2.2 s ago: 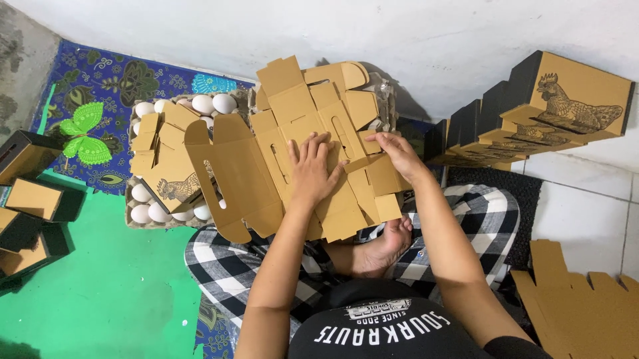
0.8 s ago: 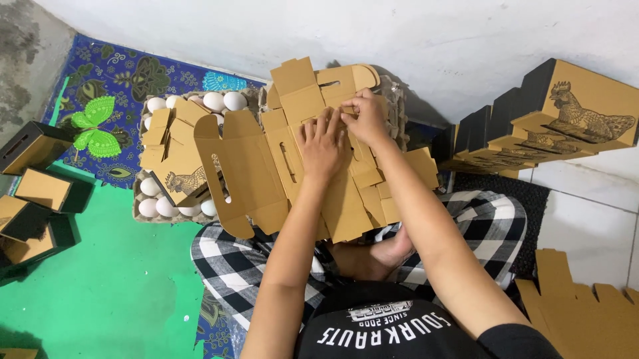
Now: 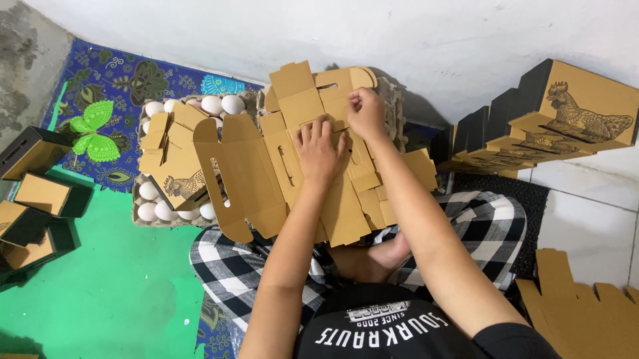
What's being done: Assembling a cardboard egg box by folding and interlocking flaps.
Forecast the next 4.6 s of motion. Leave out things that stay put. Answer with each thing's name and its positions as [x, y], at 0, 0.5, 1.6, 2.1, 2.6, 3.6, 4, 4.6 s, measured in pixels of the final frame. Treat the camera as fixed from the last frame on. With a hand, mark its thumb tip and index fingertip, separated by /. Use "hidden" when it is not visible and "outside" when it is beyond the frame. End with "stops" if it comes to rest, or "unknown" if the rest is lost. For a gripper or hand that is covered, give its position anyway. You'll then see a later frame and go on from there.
brown die-cut cardboard egg box blank: [303, 165] [303, 162] [302, 163] [305, 167] [300, 148] [301, 140] stops
left hand: [348, 135]/[333, 127] [348, 136]/[338, 114] [336, 130]/[330, 112] [350, 271]/[347, 205] [338, 209]/[333, 187] [326, 193]/[320, 175] [323, 198]/[317, 173] [324, 207]/[310, 157]
right hand: [349, 103]/[349, 99] [352, 104]/[351, 97] [343, 162]/[339, 150] [357, 199]/[352, 187] [353, 174]/[346, 164] [328, 196]/[335, 174] [334, 194]/[340, 167] [343, 197]/[347, 188]

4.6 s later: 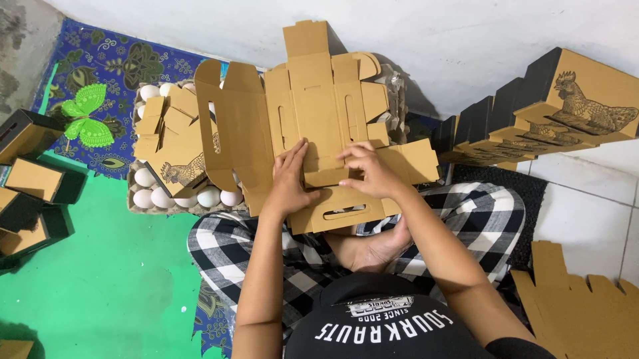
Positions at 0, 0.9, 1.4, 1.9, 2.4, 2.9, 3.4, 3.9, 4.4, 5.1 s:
brown die-cut cardboard egg box blank: [300, 128] [301, 131] [301, 131] [301, 131] [301, 130] [302, 139] [303, 143] [299, 144] stops
left hand: [322, 196]/[308, 145] [320, 163]/[310, 156] [319, 174]/[307, 154] [308, 176]/[300, 151] [293, 167]/[297, 146] [304, 160]/[306, 137] [331, 131]/[298, 106] [327, 132]/[291, 104] [323, 157]/[316, 118] [328, 159]/[315, 122]
right hand: [341, 186]/[346, 177] [337, 135]/[346, 120] [329, 173]/[343, 121] [352, 165]/[345, 117] [345, 154]/[344, 118] [340, 185]/[344, 121] [329, 130]/[337, 100] [325, 78]/[338, 42] [347, 127]/[326, 125] [323, 120]/[318, 104]

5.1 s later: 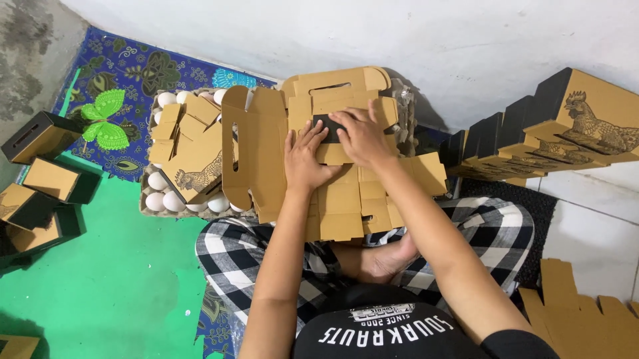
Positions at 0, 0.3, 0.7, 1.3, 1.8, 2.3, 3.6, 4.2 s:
brown die-cut cardboard egg box blank: [313, 157] [317, 159] [321, 168] [323, 163] [321, 174] [320, 172] [318, 171] [328, 160]
left hand: [340, 168]/[328, 131] [347, 169]/[333, 132] [353, 182]/[323, 128] [337, 129]/[329, 113] [328, 114]/[320, 99] [331, 124]/[331, 106] [334, 121]/[326, 104] [351, 179]/[335, 135]
right hand: [337, 129]/[332, 114] [348, 132]/[347, 117] [349, 178]/[351, 127] [342, 126]/[345, 104] [333, 103]/[340, 103] [327, 118]/[327, 100] [323, 126]/[335, 94] [333, 109]/[351, 77]

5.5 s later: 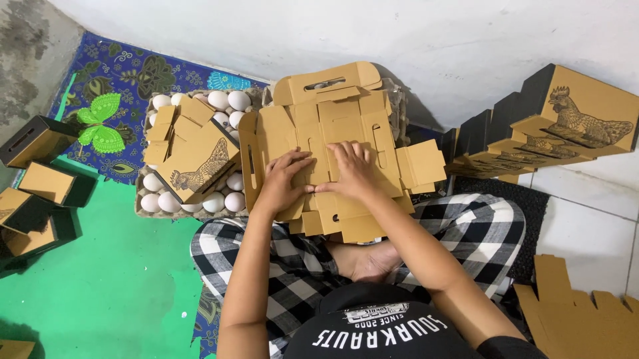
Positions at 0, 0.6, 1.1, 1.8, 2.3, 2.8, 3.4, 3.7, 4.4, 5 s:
brown die-cut cardboard egg box blank: [323, 163] [318, 163] [318, 163] [317, 165] [315, 163] [317, 160] [350, 128] [359, 133] stops
left hand: [315, 192]/[314, 161] [300, 155]/[292, 134] [303, 154]/[295, 133] [303, 155]/[300, 131] [301, 153]/[292, 139] [247, 180]/[221, 174] [273, 163]/[254, 148] [321, 197]/[319, 161] [324, 158]/[315, 152] [322, 172]/[312, 149]
right hand: [319, 191]/[328, 146] [335, 159]/[331, 136] [300, 143]/[304, 103] [309, 149]/[303, 129] [308, 146]/[318, 128] [378, 149]/[399, 138] [429, 117]/[445, 99] [382, 126]/[386, 118] [337, 169]/[344, 152] [335, 172]/[345, 150]

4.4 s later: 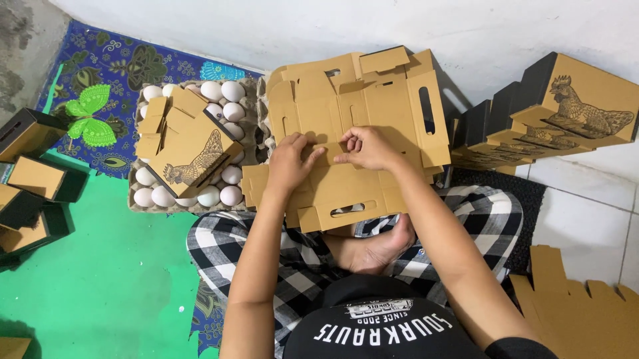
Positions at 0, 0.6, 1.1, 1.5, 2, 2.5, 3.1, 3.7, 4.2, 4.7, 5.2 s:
left hand: [323, 152]/[314, 146] [321, 166]/[311, 142] [304, 175]/[303, 148] [320, 145]/[305, 134] [327, 144]/[304, 116] [325, 144]/[303, 117] [322, 140]/[310, 105] [320, 127]/[303, 108] [309, 113]/[298, 118] [290, 123]/[274, 97] [284, 113]/[278, 113]
right hand: [336, 163]/[343, 145] [334, 166]/[345, 143] [355, 157]/[349, 136] [339, 157]/[344, 132] [329, 150]/[324, 109] [311, 124]/[316, 69] [316, 131]/[309, 111] [320, 122]/[329, 108] [329, 113]/[343, 109] [319, 132]/[309, 121] [313, 131]/[288, 110]

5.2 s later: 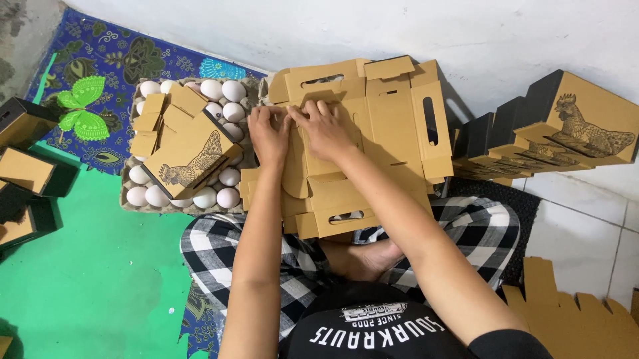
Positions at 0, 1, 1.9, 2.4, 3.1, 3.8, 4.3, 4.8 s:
brown die-cut cardboard egg box blank: [355, 133] [359, 136] [361, 146] [361, 147] [362, 149] [344, 141] [296, 147] [294, 149]
left hand: [287, 115]/[281, 114] [279, 132]/[286, 115] [301, 192]/[283, 119] [295, 193]/[284, 119] [330, 186]/[298, 138] [264, 188]/[264, 151] [215, 191]/[209, 154] [290, 203]/[302, 170]
right hand: [315, 134]/[291, 111] [308, 207]/[304, 130] [296, 174]/[305, 138] [299, 183]/[303, 137] [427, 149]/[445, 123] [429, 136]/[444, 112] [375, 139]/[388, 119] [384, 184]/[370, 168]

